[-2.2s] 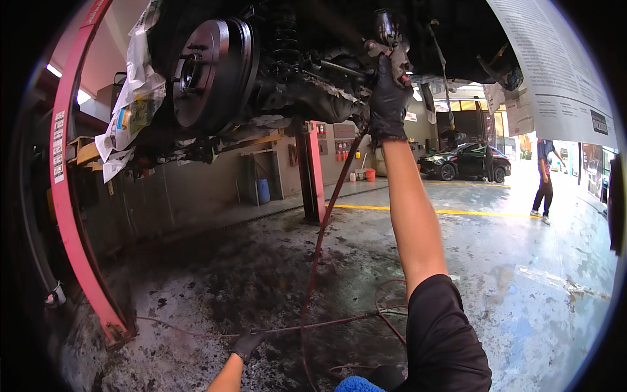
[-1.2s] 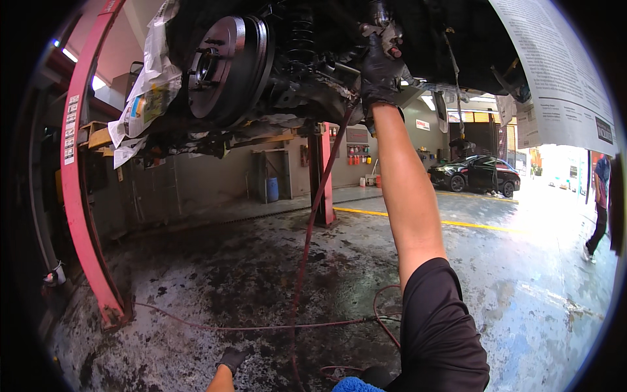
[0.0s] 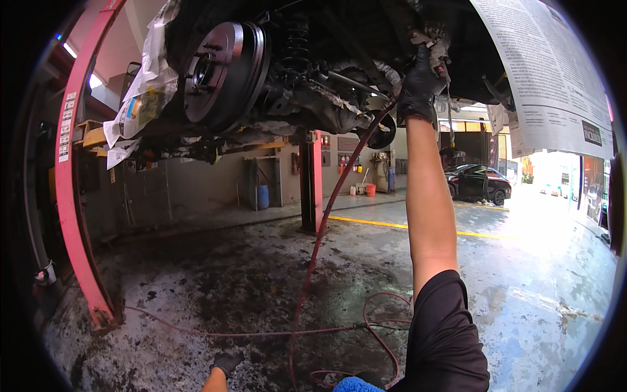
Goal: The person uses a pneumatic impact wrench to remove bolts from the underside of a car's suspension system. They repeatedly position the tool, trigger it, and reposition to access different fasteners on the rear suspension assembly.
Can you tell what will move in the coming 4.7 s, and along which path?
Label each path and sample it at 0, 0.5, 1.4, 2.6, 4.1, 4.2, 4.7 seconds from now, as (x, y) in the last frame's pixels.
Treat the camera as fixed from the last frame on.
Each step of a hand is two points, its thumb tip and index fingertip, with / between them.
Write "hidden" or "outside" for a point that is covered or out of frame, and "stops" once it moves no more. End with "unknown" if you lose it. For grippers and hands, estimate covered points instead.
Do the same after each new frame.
paint spray gun with black cup and red air hose: (434, 44) (403, 52) (349, 45) (353, 58) (374, 123) (372, 140) (350, 205)
left hand: (243, 358)/(241, 357) (243, 361)/(241, 357) (247, 360)/(233, 356) (243, 362)/(242, 357) (240, 367)/(224, 355) (239, 367)/(226, 358) (207, 370)/(202, 367)
right hand: (416, 47)/(426, 47) (391, 55)/(393, 52) (331, 46)/(340, 47) (336, 57)/(342, 54) (363, 146)/(365, 122) (360, 163)/(366, 142) (332, 232)/(335, 222)

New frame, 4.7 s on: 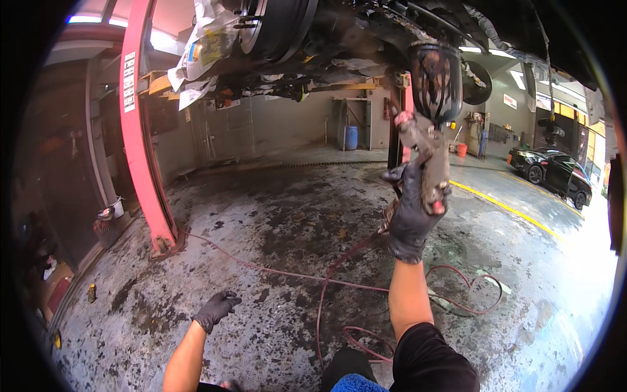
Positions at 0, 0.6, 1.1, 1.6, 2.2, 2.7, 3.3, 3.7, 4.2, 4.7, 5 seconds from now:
paint spray gun with black cup and red air hose: (429, 140) (429, 172) (340, 228) (384, 180) (283, 226) (284, 227) (341, 251) (302, 233) (237, 245) (202, 229) (199, 196)
left hand: (239, 302)/(236, 298) (239, 318)/(238, 320) (244, 319)/(243, 322) (230, 320)/(228, 325) (227, 324)/(226, 328) (226, 325)/(223, 330) (229, 327)/(226, 330) (231, 321)/(229, 320) (244, 304)/(222, 252) (207, 259)/(213, 226) (204, 232)/(208, 221)
right hand: (402, 170)/(407, 159) (403, 198)/(405, 183) (319, 253)/(330, 237) (324, 219)/(339, 177) (261, 244)/(273, 225) (267, 244)/(284, 225) (311, 261)/(321, 247) (277, 250)/(296, 234) (216, 264)/(223, 243) (189, 267)/(185, 222) (206, 290)/(206, 249)

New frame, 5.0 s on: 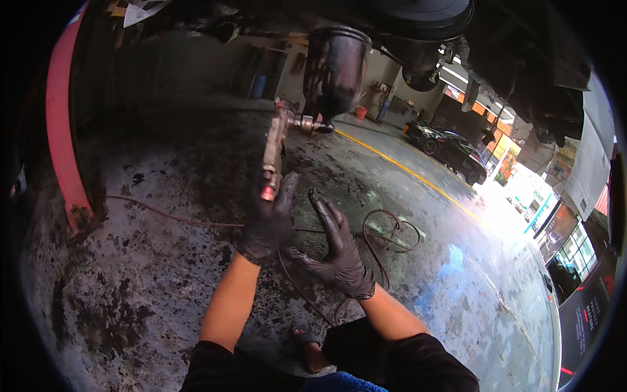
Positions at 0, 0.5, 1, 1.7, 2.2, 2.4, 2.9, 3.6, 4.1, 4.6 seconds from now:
paint spray gun with black cup and red air hose: (281, 129) (220, 81) (224, 84) (223, 93) (259, 106) (254, 95) (221, 73) (247, 101) (278, 100) (249, 78)
left hand: (296, 180)/(291, 165) (224, 100)/(238, 101) (221, 97)/(246, 105) (221, 105)/(244, 115) (260, 124)/(273, 137) (254, 110)/(266, 123) (222, 86)/(241, 103) (246, 121)/(261, 130) (281, 120)/(292, 132) (250, 98)/(267, 116)
right hand: (295, 257)/(316, 202) (304, 275)/(303, 255) (299, 285)/(294, 261) (297, 292)/(283, 272) (296, 295)/(282, 275) (297, 295)/(283, 274) (295, 297)/(286, 277) stops

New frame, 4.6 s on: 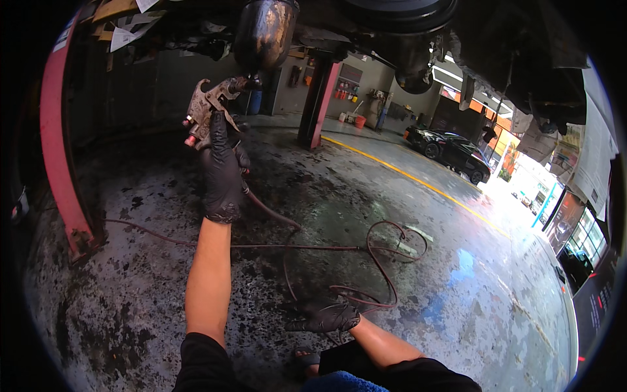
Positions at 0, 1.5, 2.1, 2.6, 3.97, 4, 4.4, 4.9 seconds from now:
paint spray gun with black cup and red air hose: (216, 96) (270, 117) (260, 108) (307, 134) (422, 188) (423, 189) (426, 196) (453, 163)
left hand: (217, 118)/(240, 135) (270, 141)/(283, 155) (264, 131)/(279, 149) (311, 167)/(316, 181) (448, 146)/(430, 142) (452, 149)/(434, 145) (441, 157)/(421, 155) (339, 271)/(324, 277)
right hand: (289, 329)/(278, 306) (291, 328)/(279, 304) (289, 328)/(280, 306) (297, 318)/(291, 296) (404, 220)/(413, 202) (404, 221)/(415, 203) (418, 223)/(427, 204) (454, 183)/(451, 162)

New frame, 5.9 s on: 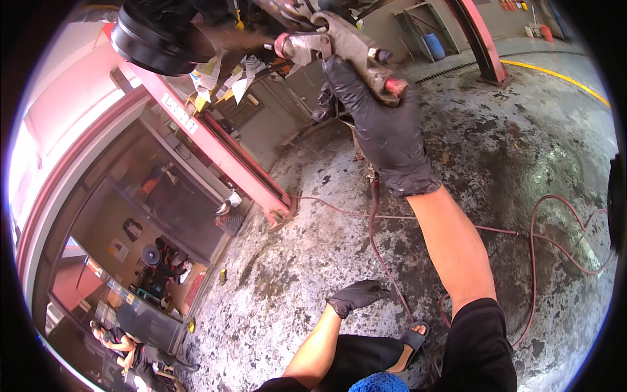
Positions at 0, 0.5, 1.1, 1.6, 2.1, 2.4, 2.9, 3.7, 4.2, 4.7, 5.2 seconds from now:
paint spray gun with black cup and red air hose: (328, 41) (320, 29) (316, 48) (313, 49) (294, 24) (272, 20) (278, 4) outside outside outside outside
left hand: (387, 296)/(384, 293) (390, 293)/(387, 290) (390, 291)/(386, 288) (389, 289)/(384, 287) (391, 289)/(386, 286) (391, 290)/(387, 286) (393, 288)/(390, 284) (402, 284)/(395, 280) (407, 282)/(400, 277) stops
right hand: (326, 72)/(323, 55) (316, 71)/(316, 48) (311, 78)/(307, 69) (311, 78)/(308, 67) (284, 60)/(282, 47) (266, 55)/(269, 33) (262, 34)/(262, 14) (279, 14)/outside (264, 16)/outside (280, 13)/outside (221, 21)/(224, 7)

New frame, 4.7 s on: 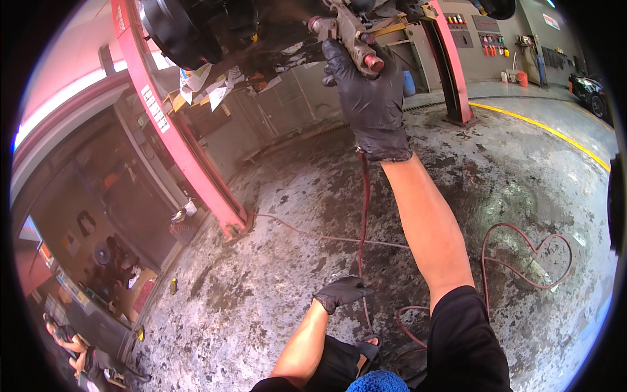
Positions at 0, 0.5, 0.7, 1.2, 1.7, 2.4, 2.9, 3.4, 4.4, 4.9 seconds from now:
paint spray gun with black cup and red air hose: (345, 24) (296, 12) (281, 20) (278, 10) (299, 17) (322, 84) (300, 0) outside (349, 59) (319, 80)
left hand: (372, 293)/(361, 291) (369, 292)/(361, 289) (370, 291)/(366, 289) (367, 289)/(360, 288) (341, 263)/(340, 261) (309, 20)/(311, 15) outside outside unknown
right hand: (325, 49)/(329, 34) (280, 38)/(283, 26) (263, 49)/(271, 32) (267, 26)/outside (282, 53)/(285, 26) (313, 141)/(317, 113) (264, 23)/(273, 15) outside outside (299, 122)/(307, 72)

